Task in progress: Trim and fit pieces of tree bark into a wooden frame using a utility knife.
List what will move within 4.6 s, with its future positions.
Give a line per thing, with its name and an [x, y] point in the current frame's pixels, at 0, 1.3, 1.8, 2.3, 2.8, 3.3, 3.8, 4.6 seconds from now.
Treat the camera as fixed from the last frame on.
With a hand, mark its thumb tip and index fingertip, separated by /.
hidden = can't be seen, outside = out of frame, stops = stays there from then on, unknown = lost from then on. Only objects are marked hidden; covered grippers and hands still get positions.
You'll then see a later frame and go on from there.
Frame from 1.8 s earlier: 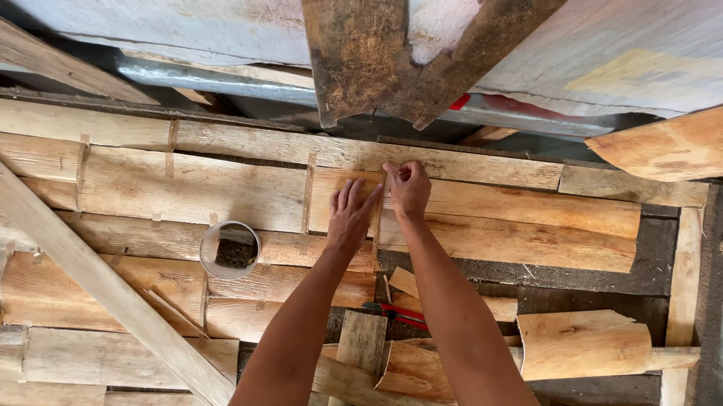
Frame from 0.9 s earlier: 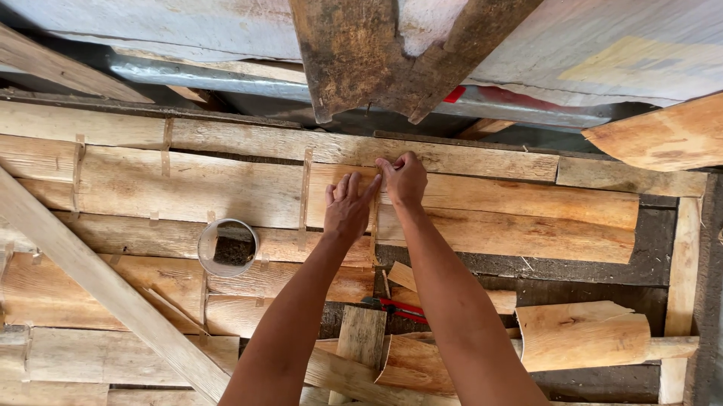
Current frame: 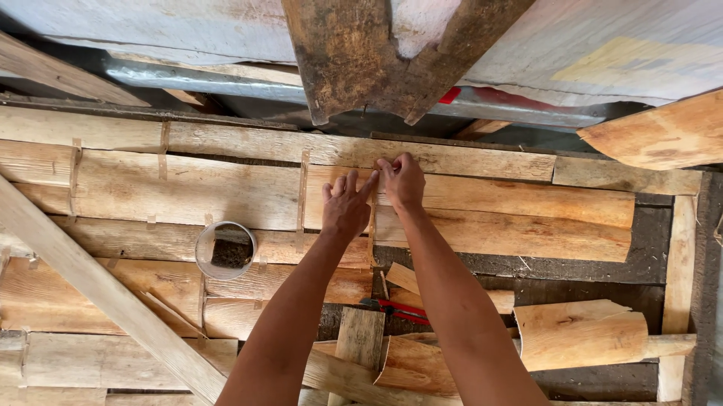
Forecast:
left hand: [358, 208]/[375, 172] [365, 208]/[379, 189] [367, 208]/[379, 202] [367, 208]/[378, 201] [369, 197]/[369, 190] [376, 206]/[368, 193] [382, 215]/[367, 191] [372, 212]/[380, 197]
right hand: [379, 161]/[395, 169] [395, 174]/[396, 170] stops

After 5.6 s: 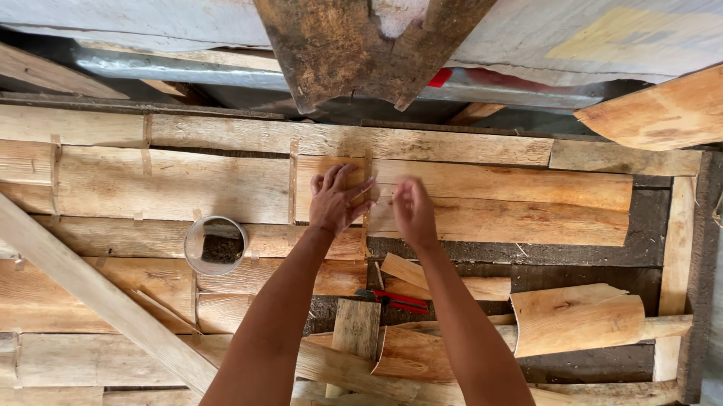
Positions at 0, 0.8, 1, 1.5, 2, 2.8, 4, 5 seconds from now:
left hand: [375, 208]/[373, 182] [377, 207]/[376, 182] [377, 207]/[375, 181] [377, 212]/[375, 180] [377, 213]/[376, 179] [367, 194]/[376, 179] stops
right hand: [396, 190]/[395, 187] [366, 267]/[371, 257] [375, 230]/[378, 228] [381, 215]/[384, 213] [374, 216]/[384, 215] [364, 216]/[386, 213] [367, 227]/[382, 213] [359, 232]/[381, 208]

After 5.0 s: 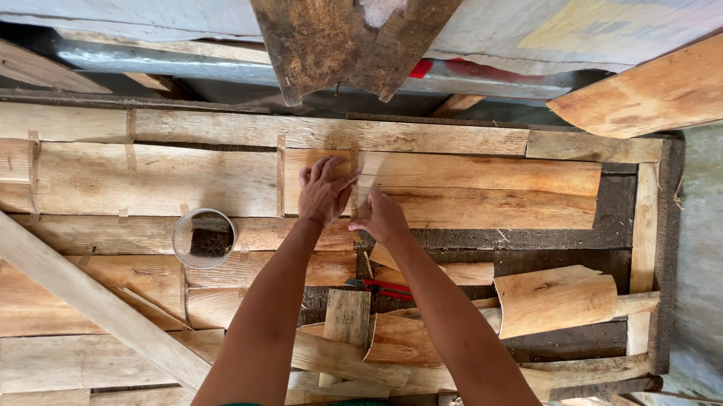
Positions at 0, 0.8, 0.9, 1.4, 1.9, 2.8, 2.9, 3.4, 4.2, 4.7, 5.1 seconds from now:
left hand: [352, 186]/[360, 174] [355, 184]/[353, 158] [355, 183]/[353, 156] [354, 181]/[353, 156] [355, 186]/[352, 147] [357, 185]/[353, 143] [357, 189]/[351, 140] [359, 188]/[351, 136] [352, 181]/[347, 140] [354, 182]/[350, 139] [356, 182]/[347, 150]
right hand: [346, 228]/[366, 204] [346, 229]/[366, 203] [346, 229]/[366, 202] [346, 230]/[366, 204] [345, 230]/[366, 203] [346, 229]/[366, 200] [346, 229]/[366, 198] [345, 228]/[366, 199] [357, 203]/[369, 200] [358, 160]/[377, 157] [356, 156]/[378, 155]

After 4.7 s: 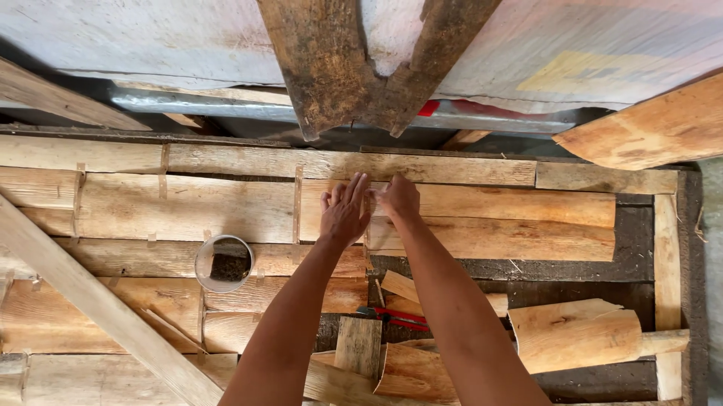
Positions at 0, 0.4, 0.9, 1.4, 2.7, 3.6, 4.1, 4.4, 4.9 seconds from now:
short brown paper tape piece: hidden hidden hidden hidden hidden hidden hidden [366, 271] [351, 288]
left hand: [368, 215]/[364, 175] [369, 215]/[362, 185] [369, 218]/[362, 181] [371, 217]/[362, 183] [368, 211]/[357, 195] [367, 273]/[362, 277] [377, 270]/[373, 276] [383, 278]/[378, 282] [352, 290]/[350, 296]
right hand: [372, 194]/[389, 192] [370, 191]/[390, 189] [363, 181]/[394, 189] [367, 178]/[393, 197] [360, 257]/[385, 239] stops

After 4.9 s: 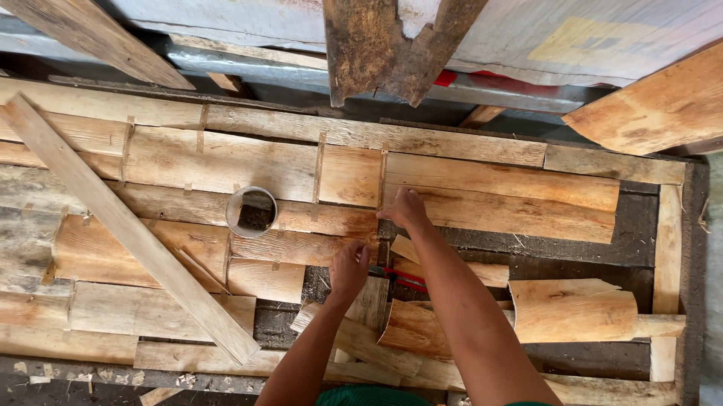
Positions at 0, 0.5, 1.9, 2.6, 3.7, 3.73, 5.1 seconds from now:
short brown paper tape piece: [367, 245] [354, 260] [331, 299] [251, 241] [249, 226] [249, 225] [363, 172]
left hand: [368, 245]/[366, 252] [352, 261]/[351, 268] [327, 310]/[325, 309] [233, 249]/[232, 252] [236, 247]/[235, 238] [236, 247]/[235, 238] [338, 175]/[347, 148]
right hand: [377, 216]/[401, 203] [396, 207]/[400, 208] [335, 292]/[341, 284] [259, 237]/[269, 237] [254, 223]/[257, 219] [254, 224]/[256, 219] [365, 170]/[371, 169]

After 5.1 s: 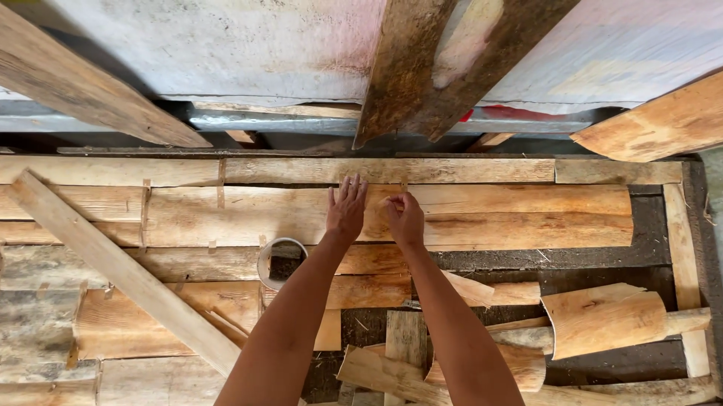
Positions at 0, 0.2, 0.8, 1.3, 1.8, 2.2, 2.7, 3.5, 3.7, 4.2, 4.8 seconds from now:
short brown paper tape piece: [385, 203] [382, 193] [378, 183] [377, 183] [377, 183] [377, 183] [375, 182] [376, 179] [376, 178] [376, 181] [372, 188]
right hand: [387, 201]/[392, 199] [385, 189]/[390, 189] [378, 178]/[385, 177] [379, 178]/[384, 178] [379, 180]/[384, 180] [378, 178]/[384, 178] [377, 178]/[383, 176] [371, 178]/[390, 169] [375, 173]/[390, 169] [374, 177]/[391, 171] [370, 191]/[390, 172]

